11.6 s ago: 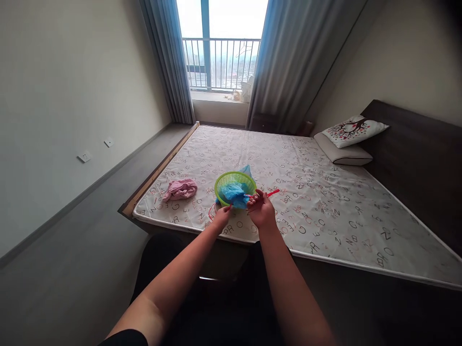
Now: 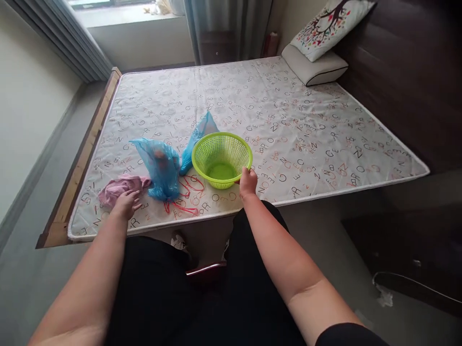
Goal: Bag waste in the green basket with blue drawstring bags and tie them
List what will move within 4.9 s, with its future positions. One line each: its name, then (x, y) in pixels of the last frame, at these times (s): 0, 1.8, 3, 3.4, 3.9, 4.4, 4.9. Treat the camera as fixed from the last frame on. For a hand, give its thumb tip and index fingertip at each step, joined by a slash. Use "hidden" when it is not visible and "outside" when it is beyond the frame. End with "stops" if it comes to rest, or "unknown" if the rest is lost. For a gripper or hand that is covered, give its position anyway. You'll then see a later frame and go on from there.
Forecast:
green plastic mesh basket: (222, 161) (241, 158) (248, 154) stops
blue drawstring bag with red tie: (200, 135) (200, 135) (195, 157) (196, 166) (198, 162) stops
right hand: (244, 168)/(243, 172) (253, 176)/(252, 176) (185, 181)/(184, 177) (186, 175)/(190, 165) (192, 172)/(186, 168) (195, 173)/(188, 171) (193, 182)/(193, 182)

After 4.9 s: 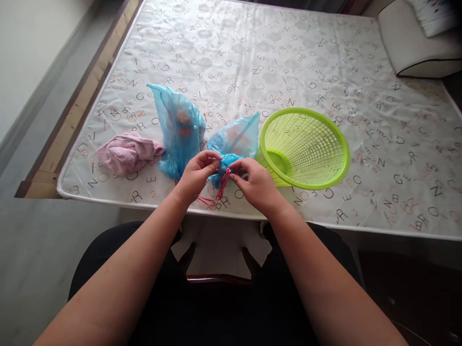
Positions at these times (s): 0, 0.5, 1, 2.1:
blue drawstring bag with red tie: (235, 144) (231, 147) (229, 150) (226, 151)
left hand: (224, 162)/(220, 161) (220, 160)/(215, 154) (201, 150)/(201, 151) (201, 145)/(197, 152)
right hand: (227, 173)/(227, 171) (240, 161)/(240, 162) (249, 162)/(245, 162) (241, 175)/(236, 162)

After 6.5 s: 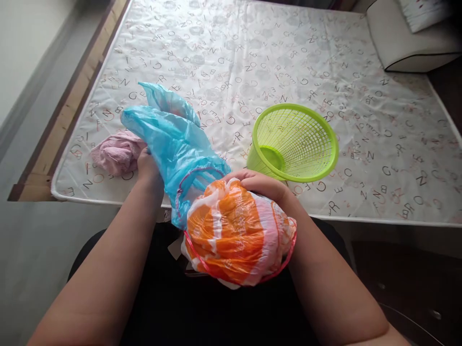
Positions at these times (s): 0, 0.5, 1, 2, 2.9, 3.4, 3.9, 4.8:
blue drawstring bag with red tie: (182, 157) (204, 158) (196, 162) (191, 172) (174, 179) (166, 183) (185, 199) (187, 189)
white and orange plastic bag: (237, 231) (218, 116) (225, 146) (214, 151) (214, 174) (206, 183) (215, 185) (219, 128)
left hand: (163, 143)/(165, 144) (185, 154)/(181, 148) unknown
right hand: (227, 190)/(219, 189) (231, 147)/(218, 149) (220, 169)/(217, 167) (221, 175)/(229, 157) (233, 160)/(226, 163) (227, 165)/(231, 180) (229, 161)/(225, 175) (229, 153)/(227, 144)

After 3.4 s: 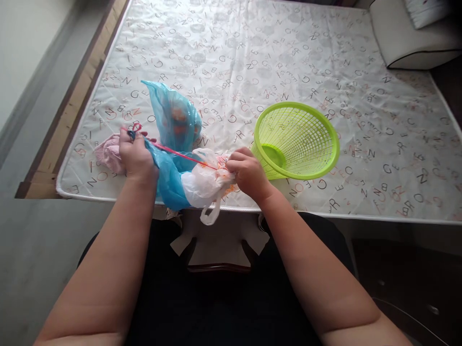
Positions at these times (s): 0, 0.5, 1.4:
blue drawstring bag with red tie: (169, 181) (188, 197) (190, 187)
white and orange plastic bag: (209, 181) (217, 183) (221, 126)
left hand: (143, 129)/(154, 132) (208, 160)/(202, 147) (180, 148)/(180, 149)
right hand: (229, 163)/(233, 178) (231, 159)/(227, 173) (231, 151)/(228, 143)

